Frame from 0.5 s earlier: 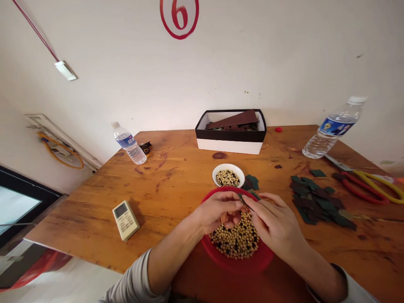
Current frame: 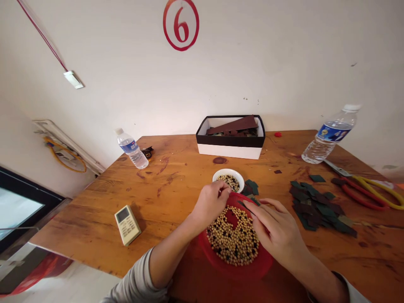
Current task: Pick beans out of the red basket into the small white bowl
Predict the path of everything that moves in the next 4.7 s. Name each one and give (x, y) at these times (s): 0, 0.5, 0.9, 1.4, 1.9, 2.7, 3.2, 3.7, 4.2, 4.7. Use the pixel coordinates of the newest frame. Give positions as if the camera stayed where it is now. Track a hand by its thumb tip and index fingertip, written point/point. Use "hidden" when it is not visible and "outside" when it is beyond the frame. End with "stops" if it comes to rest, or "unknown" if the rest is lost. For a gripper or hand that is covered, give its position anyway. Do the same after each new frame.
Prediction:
left hand: (228, 189)/(228, 197) (226, 225)/(232, 226) (237, 199)/(234, 207) (237, 201)/(235, 213) (227, 191)/(229, 195) (239, 199)/(235, 205) (232, 186)/(231, 195) (236, 228)/(236, 228) (237, 203)/(238, 211) (244, 205)/(240, 213)

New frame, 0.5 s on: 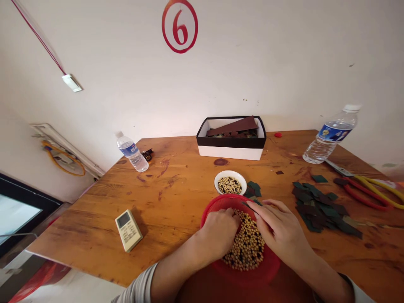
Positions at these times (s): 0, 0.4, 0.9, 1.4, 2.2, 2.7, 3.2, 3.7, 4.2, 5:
small dark green sandpaper piece: (246, 204) (244, 205) (241, 204) (245, 202) (241, 206) (243, 204) (245, 203) (243, 206) (242, 205) (300, 190)
left hand: (230, 229)/(235, 229) (241, 202)/(238, 210) (241, 204)/(239, 216) (230, 193)/(232, 198) (243, 203)/(239, 208) (236, 189)/(234, 198) (240, 232)/(240, 231) (241, 206)/(242, 214) (248, 208)/(244, 217) (246, 222)/(252, 229)
right hand: (260, 211)/(244, 200) (260, 213)/(243, 201) (254, 214)/(238, 204) (261, 211)/(246, 202) (258, 215)/(242, 205) (260, 213)/(242, 202) (261, 211)/(243, 199) (260, 215)/(243, 202) (258, 214)/(240, 203) (313, 204)/(299, 191)

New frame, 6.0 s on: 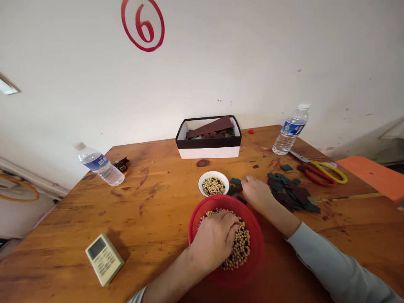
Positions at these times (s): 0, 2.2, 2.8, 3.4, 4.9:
small green and brown sandpaper piece: hidden (233, 203) (234, 207) (226, 212) (225, 206)
left hand: (234, 224)/(239, 229) (215, 216)/(220, 217) (226, 205)/(224, 211) (228, 205)/(226, 211) (231, 210)/(226, 216)
right hand: (246, 187)/(244, 189) (241, 205)/(234, 206) (241, 208)/(234, 210) (236, 214)/(229, 212) (237, 212)/(227, 209)

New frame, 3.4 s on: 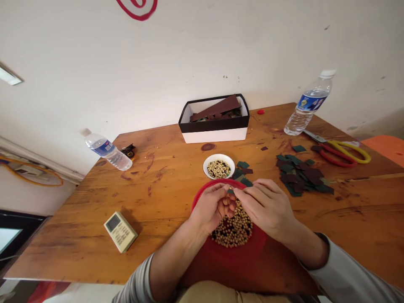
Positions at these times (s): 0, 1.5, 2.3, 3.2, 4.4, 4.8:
small green and brown sandpaper piece: (232, 192) (230, 187) (232, 184) (226, 191) (231, 188) (232, 186)
left hand: (233, 185)/(231, 191) (236, 190)/(232, 196) (224, 198)/(225, 198) (227, 182)/(228, 188) (219, 177)/(218, 179) (218, 185)/(221, 189)
right hand: (242, 194)/(235, 192) (243, 192)/(232, 190) (244, 188)/(234, 185) (241, 196)/(226, 193) (243, 193)/(232, 190) (245, 191)/(233, 188)

